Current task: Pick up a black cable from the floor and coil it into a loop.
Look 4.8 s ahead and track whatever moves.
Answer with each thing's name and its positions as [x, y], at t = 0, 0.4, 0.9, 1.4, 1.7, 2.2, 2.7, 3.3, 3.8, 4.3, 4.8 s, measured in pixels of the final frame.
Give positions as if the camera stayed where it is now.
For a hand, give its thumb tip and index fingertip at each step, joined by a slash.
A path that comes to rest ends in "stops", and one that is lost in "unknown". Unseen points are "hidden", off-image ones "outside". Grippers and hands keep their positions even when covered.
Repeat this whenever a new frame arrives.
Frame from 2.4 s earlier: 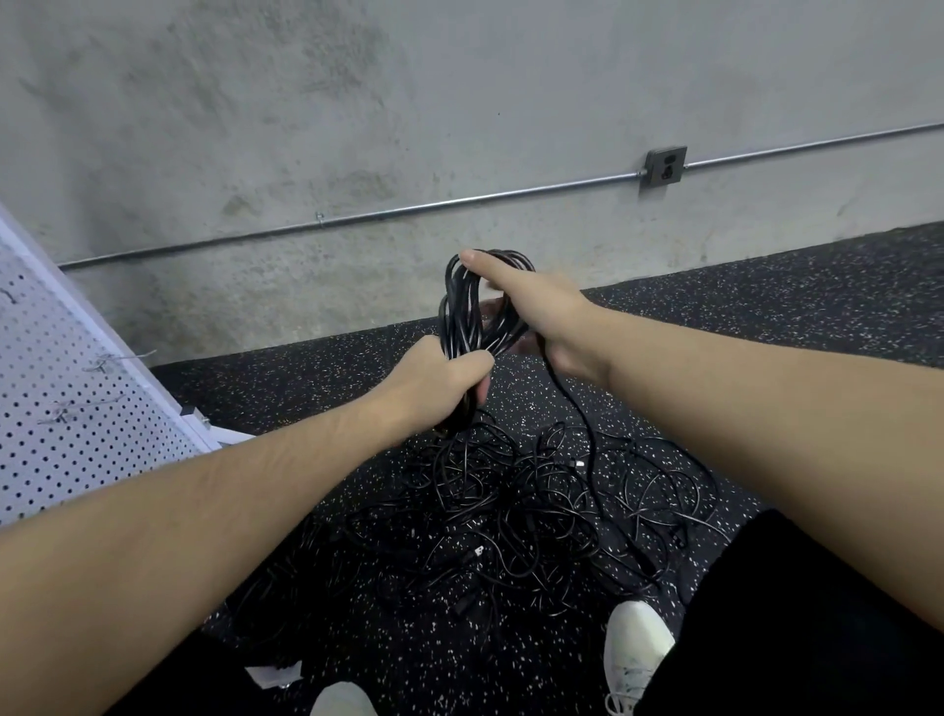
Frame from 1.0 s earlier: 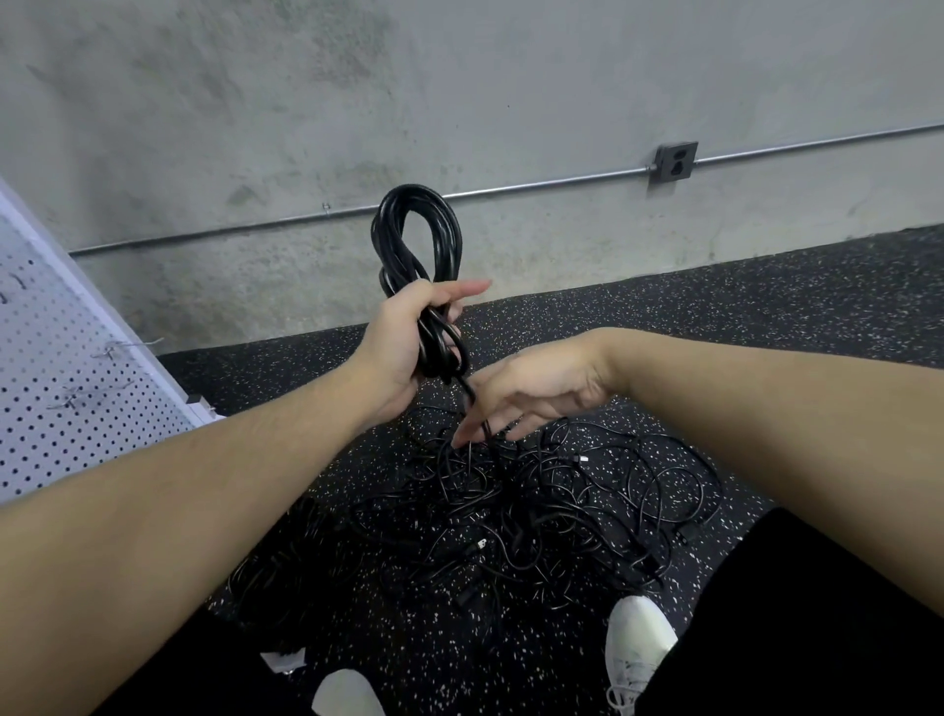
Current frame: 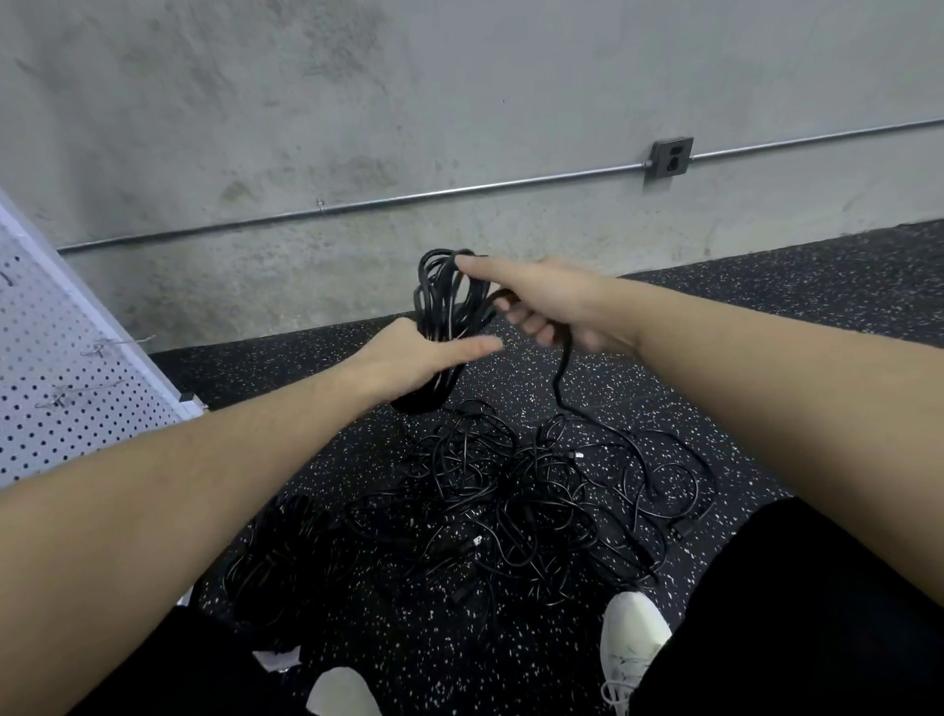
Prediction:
black power cable: [445, 325] [449, 334] [465, 321] [463, 300] [459, 309] [455, 299] [422, 272] [422, 314] [444, 338] [428, 336] [466, 315]
left hand: [510, 338]/[479, 358] [457, 358]/[436, 384] [482, 355]/[465, 381] [467, 334]/[450, 363] [453, 342]/[431, 370] [459, 329]/[442, 349] [447, 297]/[465, 322] [453, 323]/[451, 353] [457, 371]/[427, 387] [434, 357]/[427, 396] [486, 335]/[493, 365]
right hand: [460, 265]/[495, 311] [467, 257]/[477, 280] [481, 229]/[480, 235] [497, 188]/[503, 250] [495, 194]/[511, 249] [532, 225]/[466, 272] [455, 411]/[493, 419] [469, 344]/[504, 358] [470, 348]/[474, 337] [478, 288]/[488, 305] [472, 235]/[509, 244]

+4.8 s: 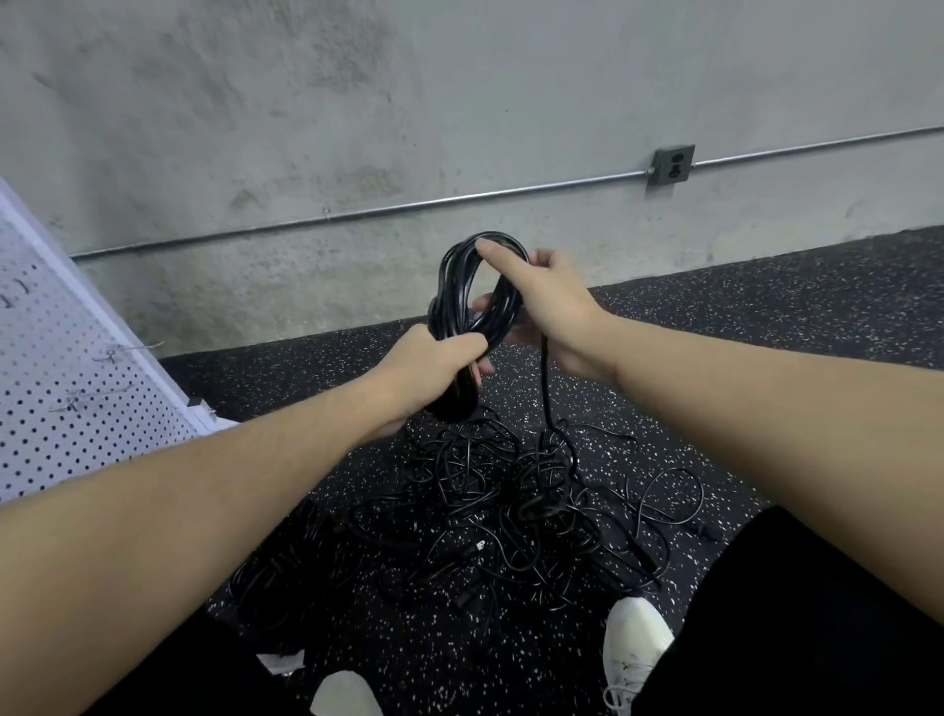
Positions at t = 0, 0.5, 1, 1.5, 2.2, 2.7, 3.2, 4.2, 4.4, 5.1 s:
black power cable: [469, 322] [481, 311] [455, 276] [414, 308] [448, 321] [426, 316] [449, 338] [492, 318] [487, 307] [419, 290]
left hand: [489, 341]/[496, 372] [494, 358]/[503, 368] [473, 307]/[481, 326] [448, 315]/[453, 344] [463, 351]/[435, 375] [442, 340]/[434, 366] [448, 367]/[443, 391] [504, 341]/[486, 356] [501, 333]/[493, 349] [452, 300]/[445, 321]
right hand: [475, 244]/[511, 253] [502, 203]/[485, 248] [507, 433]/[512, 442] [486, 359]/[484, 373] [496, 347]/[509, 329] [501, 312]/[534, 335] [505, 254]/[507, 281] [496, 210]/[508, 270] [502, 196]/[499, 260] [468, 379]/[494, 394]

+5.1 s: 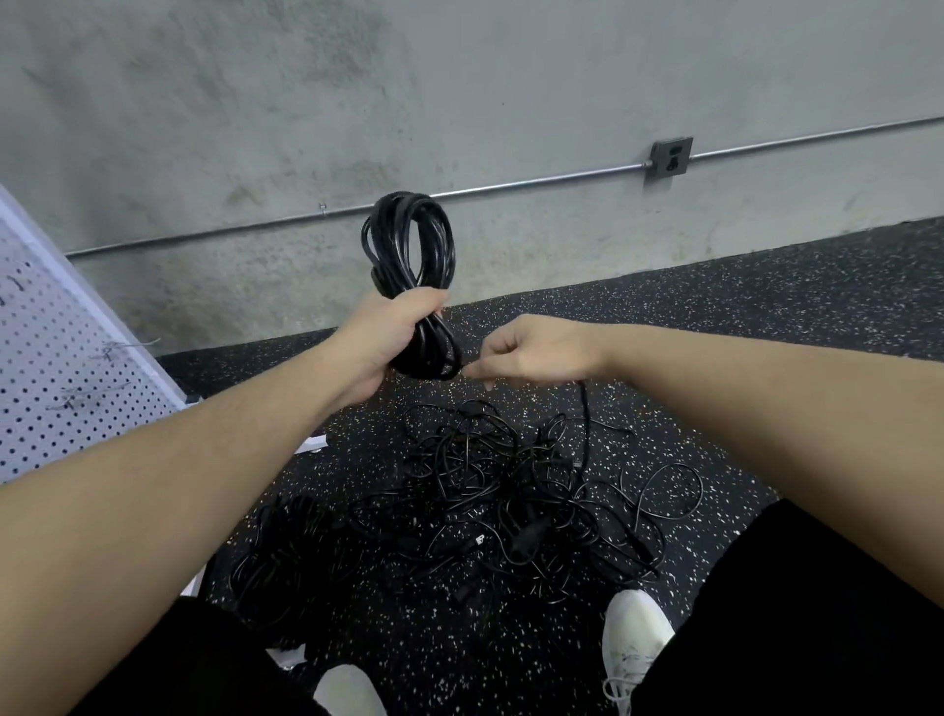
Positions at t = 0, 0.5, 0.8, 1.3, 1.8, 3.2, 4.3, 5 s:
black power cable: [415, 283] [436, 332] [451, 358] [468, 357] [475, 355] [401, 291] [498, 356] [426, 304]
left hand: [448, 294]/[441, 315] [479, 321]/[458, 361] [481, 392]/[461, 390] [482, 388]/[477, 398] [468, 373]/[473, 346] [401, 267]/[391, 285] [490, 350]/[494, 346] [420, 286]/[404, 308]
right hand: [465, 372]/[491, 388] [478, 322]/[525, 322] [470, 322]/[512, 311] [473, 314]/[500, 306] [482, 298]/[510, 296] [471, 358]/[499, 384] [485, 298]/[508, 305] [464, 354]/[494, 360]

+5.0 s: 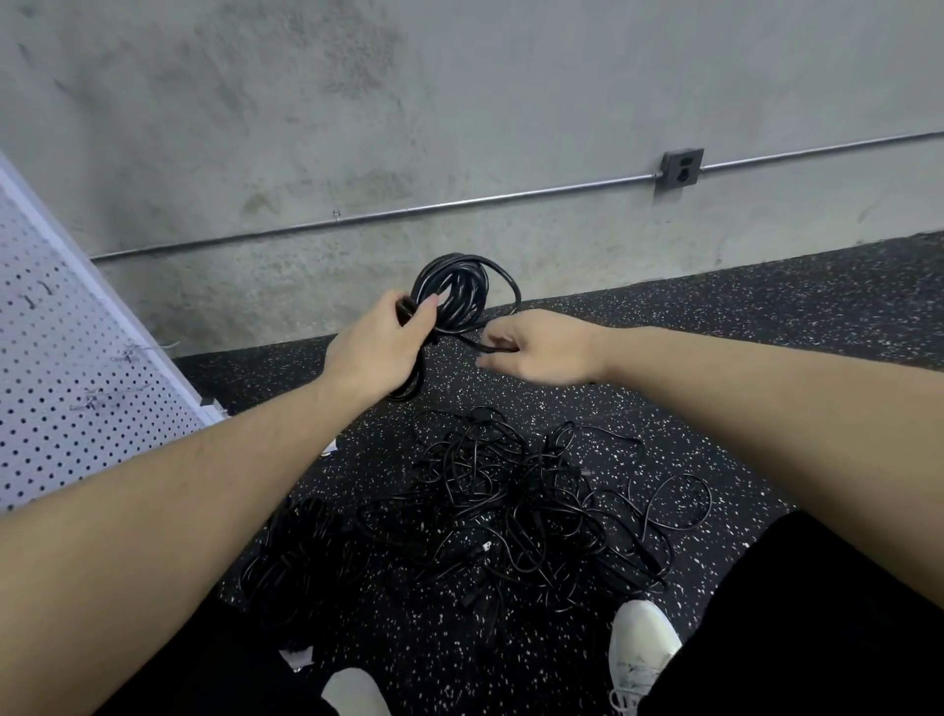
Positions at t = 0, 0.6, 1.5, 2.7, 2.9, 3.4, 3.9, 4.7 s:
black power cable: [440, 313] [441, 363] [428, 349] [478, 360] [479, 352] [472, 345] [457, 344] [443, 344]
left hand: [434, 295]/[418, 316] [473, 348]/[461, 361] [459, 348]/[439, 326] [508, 346]/[501, 337] [517, 337]/[497, 322] [477, 280]/[475, 293] [451, 281]/[453, 292] [433, 280]/[434, 285]
right hand: [476, 362]/[506, 368] [469, 343]/[471, 349] [466, 341]/[449, 321] [504, 245]/[503, 268] [518, 232]/[518, 257] [540, 230]/[512, 256] [518, 235]/[520, 287] [452, 300]/[477, 333]

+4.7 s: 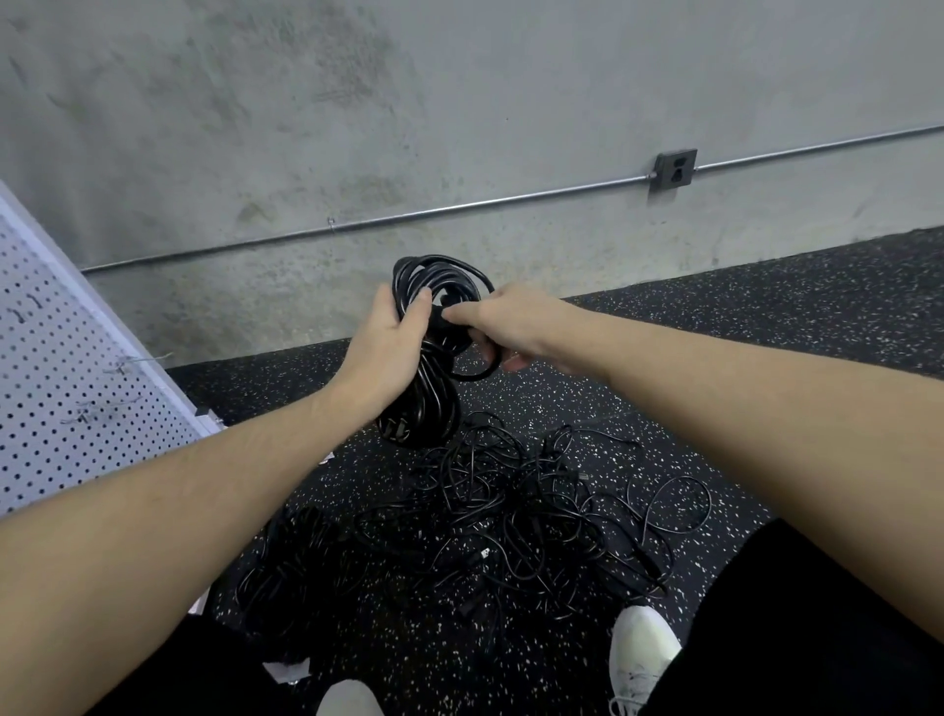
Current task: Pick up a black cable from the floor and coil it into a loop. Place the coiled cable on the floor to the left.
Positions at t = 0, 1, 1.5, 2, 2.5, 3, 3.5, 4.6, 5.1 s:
black power cable: [432, 351] [458, 350] [449, 349] [464, 354] [445, 359] [387, 379] [333, 397] [319, 483] [315, 478]
left hand: [422, 288]/[423, 292] [466, 298]/[465, 295] [457, 300]/[455, 299] [455, 310]/[444, 313] [440, 310]/[414, 374] [379, 332]/[351, 399] [347, 437]/[338, 397] [320, 477]/[327, 467] [372, 498]/[380, 489]
right hand: [440, 308]/[466, 340] [465, 302]/[502, 306] [467, 325]/[473, 307] [470, 342]/[473, 315] [441, 334]/[466, 297] [385, 379]/[402, 323] [330, 389]/[358, 323] [386, 468]/[384, 466] [419, 508]/[403, 487]

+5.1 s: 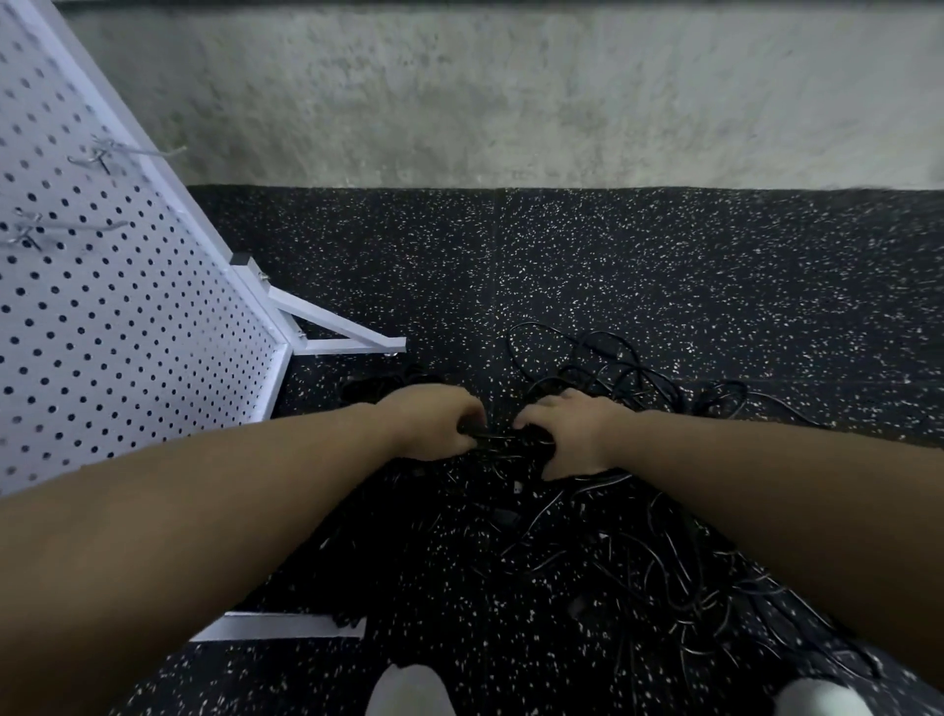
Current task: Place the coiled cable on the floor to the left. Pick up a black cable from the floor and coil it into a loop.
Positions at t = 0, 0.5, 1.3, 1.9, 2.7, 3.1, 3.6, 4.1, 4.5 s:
black cable: [499, 440] [539, 443] outside outside outside outside outside outside outside
left hand: [474, 440]/[482, 427] [526, 463]/[548, 421] outside outside unknown
right hand: [539, 470]/[513, 429] [569, 466]/[560, 459] outside outside outside outside outside outside unknown

